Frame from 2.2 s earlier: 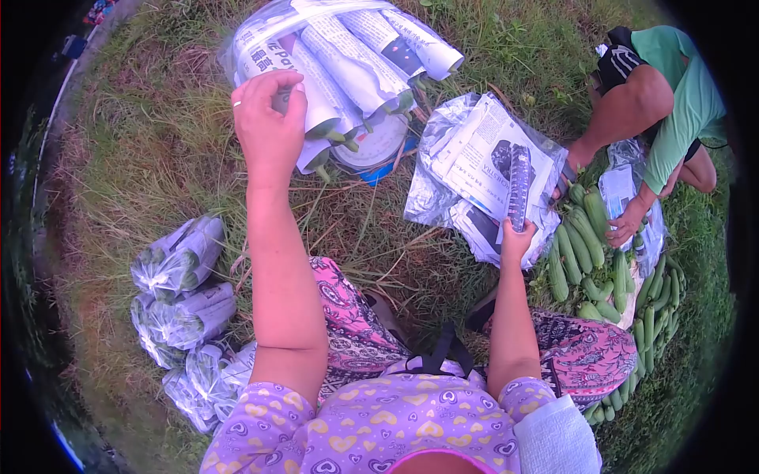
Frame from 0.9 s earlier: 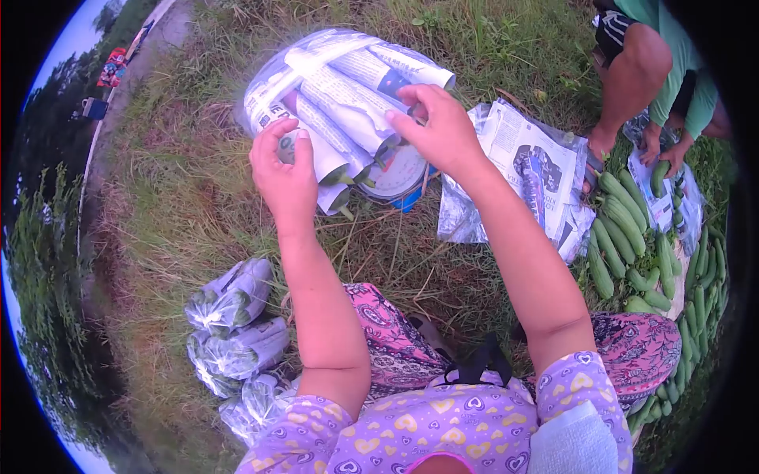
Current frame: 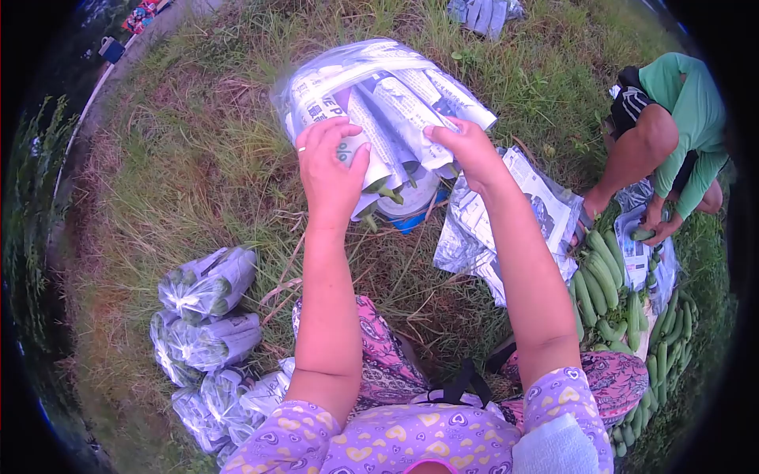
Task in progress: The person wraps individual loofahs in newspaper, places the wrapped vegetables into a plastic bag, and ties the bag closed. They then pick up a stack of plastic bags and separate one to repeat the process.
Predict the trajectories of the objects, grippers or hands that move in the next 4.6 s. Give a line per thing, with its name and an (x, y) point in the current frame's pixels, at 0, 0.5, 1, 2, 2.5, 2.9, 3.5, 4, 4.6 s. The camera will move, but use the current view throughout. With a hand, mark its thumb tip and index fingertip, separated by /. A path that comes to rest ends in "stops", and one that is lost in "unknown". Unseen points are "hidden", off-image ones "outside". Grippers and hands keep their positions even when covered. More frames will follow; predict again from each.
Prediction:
loofah wrapped in black-and-white newspaper: (409, 118) (500, 185) (541, 252) (553, 269) stops
left hand: (364, 150)/(356, 135) (364, 143)/(358, 128) (356, 133)/(350, 125) (465, 277)/(465, 267) (504, 293)/(510, 285) (499, 301)/(505, 293) (503, 295)/(500, 276) (496, 288)/(494, 270) (553, 289)/(555, 272)
right hand: (427, 132)/(425, 125) (523, 228)/(513, 210) (540, 281)/(546, 276) (672, 277)/(673, 249) (642, 393)/(640, 385) (613, 355)/(613, 350) (599, 354)/(603, 339) (594, 344)/(598, 334) (595, 377)/(593, 379)

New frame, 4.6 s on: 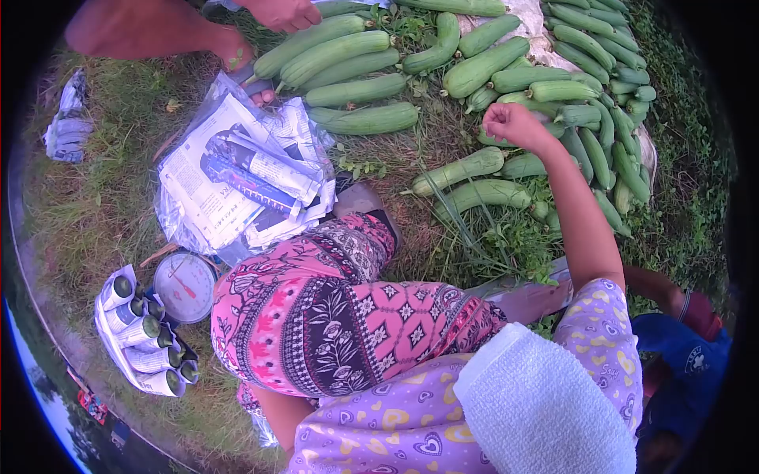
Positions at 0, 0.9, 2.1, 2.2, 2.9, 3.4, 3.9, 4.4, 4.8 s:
loofah wrapped in blue-patterned newspaper: (250, 187) (250, 187) (250, 187) (250, 187) (250, 187) (250, 187) (250, 187) (238, 175) (256, 101)
loofah wrapped in black-and-white newspaper: (273, 167) (273, 167) (273, 167) (273, 167) (250, 161) (316, 123) (321, 105) (273, 135) (273, 135)
long green loofah: (483, 193) (480, 195) (227, 254) (234, 271) (264, 273) (269, 272) (273, 267) stops
left hand: (243, 256)/(229, 238) outside (210, 305)/(210, 288) (220, 318)/(216, 305) (244, 304)/(232, 295) (249, 302)/(240, 294) (251, 295)/(239, 285) (251, 290)/(238, 280) (247, 292)/(234, 281)
right hand: (485, 127)/(488, 130) (472, 196)/(462, 185) (244, 251)/(227, 223) (261, 209)/(239, 182) (262, 180)/(273, 151) (341, 142)/(336, 114) (362, 107)/(350, 86) (255, 203)/(261, 173) (273, 125)/(266, 97)

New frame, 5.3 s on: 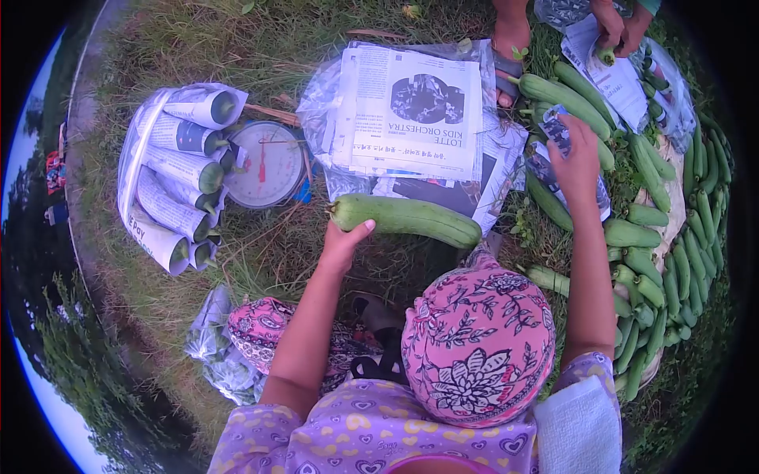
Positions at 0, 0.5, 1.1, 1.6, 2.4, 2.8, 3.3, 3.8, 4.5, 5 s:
loofah wrapped in blue-patterned newspaper: (561, 136) (572, 160) stops
long green loofah: (407, 217) (356, 224) (332, 197) (335, 201) (403, 165) (406, 154) (412, 155) (421, 155) stops
newspaper sheet with orchestra photo: (415, 114) (415, 114) (415, 114) (419, 124) (417, 142) (417, 142) (417, 142) (421, 139) stops
left hand: (371, 223)/(364, 203) (313, 238)/(301, 219) (286, 225)/(294, 215) (288, 227)/(293, 216) (370, 171)/(362, 155) (399, 217)/(395, 198) (403, 207)/(401, 202) (403, 192)/(401, 190) (404, 190)/(401, 185) (401, 175)/(398, 172)
right hand: (553, 145)/(560, 117) (431, 174)/(423, 146) (413, 170)/(407, 151) (415, 176)/(417, 177) (455, 182)/(452, 136) (450, 175)/(442, 138) (448, 176)/(438, 140) (440, 209)/(439, 195) (443, 183)/(446, 182) (445, 178)/(446, 175)

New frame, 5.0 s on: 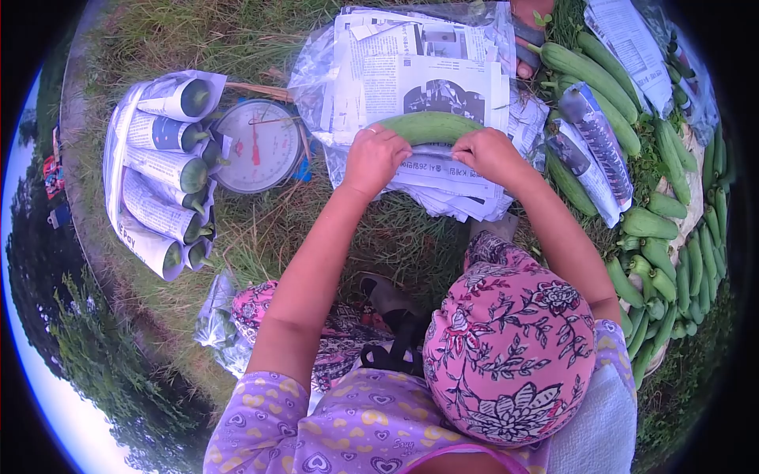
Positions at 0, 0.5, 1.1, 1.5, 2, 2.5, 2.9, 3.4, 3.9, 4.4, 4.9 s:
clear plastic bag of wrapped loofahs: (159, 169) (159, 169) (159, 169) (159, 169) (159, 169) (159, 169) (151, 174) (182, 129) (172, 145) (184, 145) (182, 144)
long green loofah: (429, 127) (428, 127) (441, 121) (426, 114) (391, 114) (358, 137) (188, 149) (161, 220) (135, 206) (141, 188) (137, 189)
newspaper sheet with orchestra photo: (427, 109) (427, 109) (434, 103) (422, 101) (390, 114) (357, 141) (178, 162) (158, 227) (133, 212) (139, 192) (131, 198)
left hand: (407, 154)/(404, 151) (411, 157)/(405, 151) (408, 119)/(403, 115) (411, 152)/(407, 147) (393, 124)/(405, 116) (352, 135)/(351, 118) (125, 188)/(144, 161) (109, 191)/(110, 185) (100, 206)/(98, 196) (107, 208)/(100, 195) (111, 235)/(95, 225)
right hand: (457, 158)/(459, 153) (452, 162)/(463, 155) (428, 164)/(425, 155) (421, 122)/(412, 112) (405, 145)/(411, 111) (404, 175)/(400, 117) (213, 228)/(201, 136) (156, 248)/(164, 206) (113, 215)/(124, 192) (112, 208)/(130, 170) (209, 171)/(229, 76)

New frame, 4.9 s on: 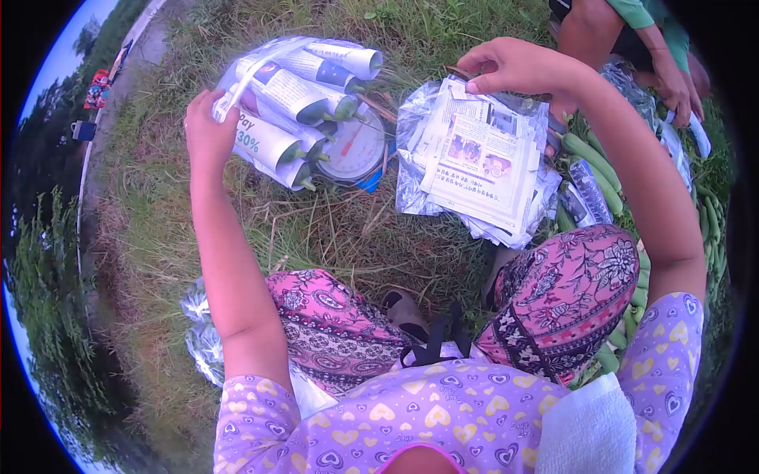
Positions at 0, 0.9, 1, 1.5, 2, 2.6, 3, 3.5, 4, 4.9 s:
clear plastic bag of wrapped loofahs: (291, 107) (290, 106) (293, 107) (303, 123) (328, 165) (398, 220) (412, 244) (446, 260) (442, 267) (428, 262)
long green loofah: (288, 94) (288, 94) (288, 94) (295, 110) (319, 164) (409, 288) (388, 325) (416, 302) (413, 310) (397, 289)
newspaper sheet with orchestra photo: (286, 92) (286, 92) (286, 92) (293, 106) (316, 160) (407, 298) (387, 335) (406, 308) (404, 314) (389, 290)
left hand: (232, 109)/(219, 91) (246, 90)/(239, 79) (247, 86)/(240, 77) (251, 96)/(247, 89) (297, 158)/(286, 167) (365, 344)/(360, 352) (345, 347)/(348, 350) (390, 291)/(390, 304) (393, 292)/(396, 294) (385, 248)/(381, 249)
right hand: (471, 90)/(469, 67) (385, 134)/(383, 137) (369, 128)/(362, 133) (333, 114)/(314, 120) (354, 152)/(336, 158) (413, 227)/(398, 229) (439, 248)/(425, 247) (463, 244)/(451, 240) (447, 235)/(438, 239) (428, 223)/(429, 225)

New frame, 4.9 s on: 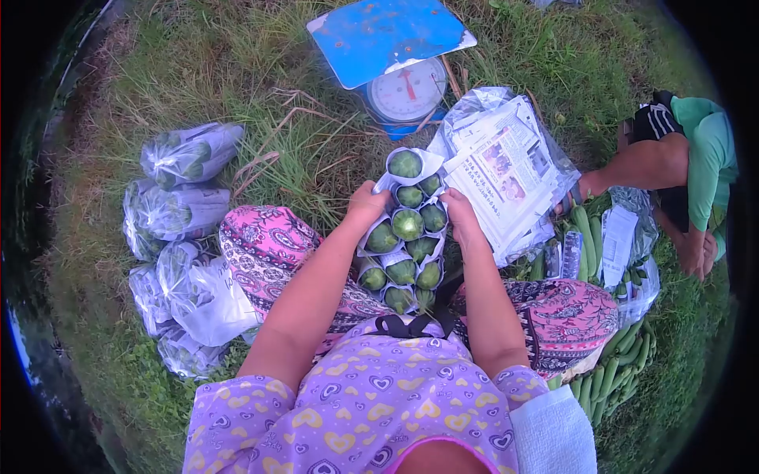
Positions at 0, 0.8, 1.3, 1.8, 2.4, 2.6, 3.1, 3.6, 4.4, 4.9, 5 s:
clear plastic bag of wrapped loofahs: (404, 231) (418, 243) (416, 246) (407, 239) (406, 239) (407, 237) (416, 250) (412, 253) (432, 230) (454, 222) (459, 223)
long green loofah: (381, 237) (389, 252) (384, 251) (374, 245) (373, 245) (374, 242) (383, 257) hidden hidden hidden hidden
newspaper sheet with orchestra photo: (375, 233) (382, 246) (379, 249) hidden hidden hidden hidden hidden hidden hidden hidden
left hand: (387, 194)/(379, 193) (412, 164)/(406, 177) (404, 172)/(401, 181) (403, 181)/(403, 176) (372, 240)/(348, 223) (373, 234)/(356, 233) (375, 217)/(381, 227) (381, 210)/(380, 221) (406, 200)/(404, 213) (502, 220)/(499, 230) (522, 237)/(520, 241)
right hand: (437, 196)/(436, 198) (455, 189)/(447, 193) (460, 211)/(460, 211) (448, 235)/(445, 241) (464, 233)/(467, 234) (466, 232)/(469, 233) (468, 251)/(466, 261) (463, 236)/(456, 251) (487, 226)/(478, 236) (529, 229)/(520, 237) (531, 229)/(522, 232)

